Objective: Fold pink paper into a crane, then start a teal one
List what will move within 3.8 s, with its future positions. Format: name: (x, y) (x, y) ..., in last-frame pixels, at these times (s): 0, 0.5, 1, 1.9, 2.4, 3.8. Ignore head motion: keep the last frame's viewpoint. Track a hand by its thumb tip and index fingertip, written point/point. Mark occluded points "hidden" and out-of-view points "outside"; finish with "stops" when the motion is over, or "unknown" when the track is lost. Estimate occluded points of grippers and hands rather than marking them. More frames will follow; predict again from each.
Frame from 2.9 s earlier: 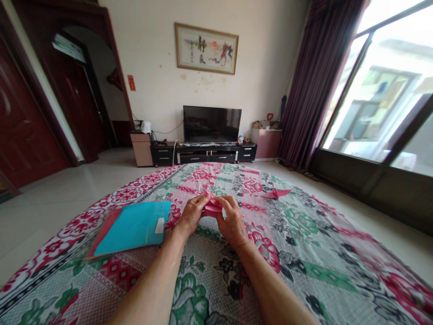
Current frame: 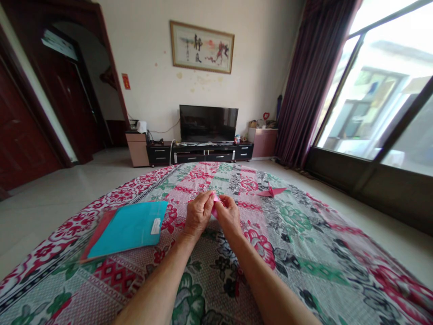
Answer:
pink origami paper: (214, 205) (217, 202) (217, 205) (203, 203) (202, 201) (209, 206)
left hand: (213, 197)/(217, 192) (215, 198)/(220, 193) (215, 199)/(219, 194) (201, 193)/(203, 196) (199, 191)/(200, 200) (210, 196)/(212, 201)
right hand: (216, 201)/(217, 197) (216, 201)/(218, 198) (217, 202)/(217, 200) (210, 205)/(206, 199) (210, 207)/(204, 203) (214, 203)/(214, 197)

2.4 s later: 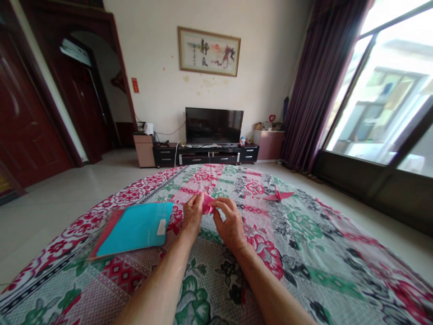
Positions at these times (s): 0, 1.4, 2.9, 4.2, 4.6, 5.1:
pink origami paper: (208, 204) (215, 209) (214, 211) (222, 205) (223, 205) (221, 202)
left hand: (205, 193)/(206, 202) (216, 199)/(217, 203) (212, 197)/(217, 198) (223, 208)/(223, 209) (222, 209)/(222, 209) (221, 209)/(219, 211)
right hand: (216, 210)/(210, 206) (220, 206)/(220, 200) (220, 207)/(219, 221) (227, 201)/(225, 208) (228, 201)/(225, 200) (222, 206)/(220, 202)

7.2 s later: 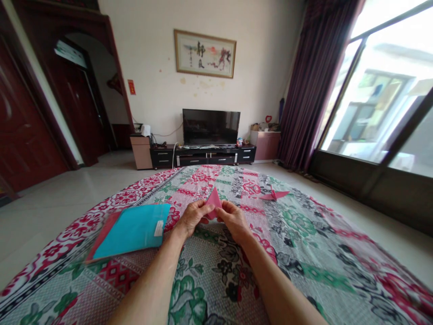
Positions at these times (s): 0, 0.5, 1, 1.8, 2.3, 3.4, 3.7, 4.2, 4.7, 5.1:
pink origami paper: (214, 203) (207, 208) (208, 204) (212, 206) (211, 207) (211, 213) (216, 209) (219, 205) (219, 208) (218, 210)
left hand: (214, 207)/(215, 207) (209, 199)/(207, 203) (210, 198)/(208, 203) (208, 200)/(208, 203) (209, 200)/(210, 202) (212, 202)/(211, 207) (205, 195)/(209, 199) (212, 203)/(213, 207) (216, 205)/(216, 208) (216, 204)/(214, 210)
right hand: (214, 208)/(215, 207) (212, 206)/(210, 213) (209, 210)/(207, 214) (218, 205)/(218, 201) (218, 207)/(219, 205) (209, 215)/(210, 204) (215, 210)/(214, 203) (218, 207)/(218, 202) (217, 205)/(215, 205) (216, 207)/(213, 207)

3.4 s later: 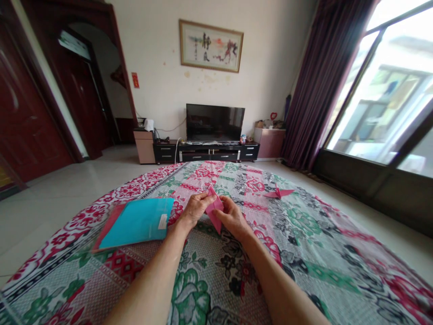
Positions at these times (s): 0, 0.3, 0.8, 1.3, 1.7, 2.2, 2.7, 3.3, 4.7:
pink origami paper: (215, 209) (220, 204) (223, 201) (224, 204) (222, 206) (221, 208) (221, 208) (221, 207) (225, 201)
left hand: (217, 198)/(215, 202) (210, 190)/(214, 195) (216, 199)/(217, 202) (221, 201)/(220, 204) stops
right hand: (213, 210)/(214, 199) (219, 205)/(218, 199) (222, 202)/(222, 198) (222, 201)/(219, 201) (220, 203)/(217, 203) (218, 205)/(215, 205) (218, 205)/(214, 205) (219, 205)/(215, 205) (226, 199)/(223, 199)

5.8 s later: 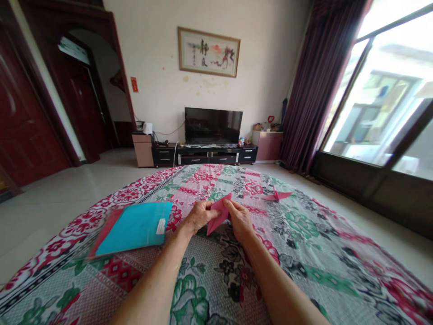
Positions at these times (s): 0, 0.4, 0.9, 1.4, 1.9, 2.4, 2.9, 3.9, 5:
pink origami paper: (219, 212) (220, 214) (218, 211) (221, 202) (218, 205) (217, 208) (215, 213) (216, 208) (219, 205)
left hand: (222, 212)/(221, 213) (224, 214)/(220, 215) (220, 209)/(221, 209) (222, 206)/(225, 203) (219, 201)/(221, 202) (219, 204)/(219, 206) (213, 198)/(216, 206) (214, 199)/(212, 207) (219, 201)/(220, 201)
right hand: (225, 201)/(224, 207) (228, 199)/(227, 208) (226, 201)/(222, 204) (228, 199)/(222, 198) (225, 200)/(225, 194) (224, 204)/(221, 197) (222, 210)/(221, 208) (218, 207)/(219, 200) (221, 202)/(219, 203)

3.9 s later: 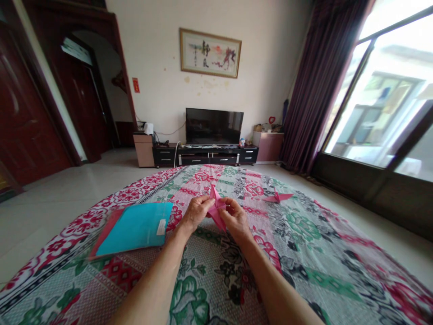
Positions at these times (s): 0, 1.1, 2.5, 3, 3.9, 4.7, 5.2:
left hand: (215, 200)/(213, 208) (220, 202)/(220, 202) (220, 202)/(219, 203) (220, 204)/(220, 206) (220, 207)/(218, 207) (218, 206)/(215, 207) (222, 211)/(221, 212)
right hand: (219, 208)/(220, 201) (222, 203)/(220, 204) (223, 201)/(219, 204) (222, 203)/(218, 205) (220, 206)/(217, 208) (224, 204)/(219, 210) (221, 207)/(220, 212)

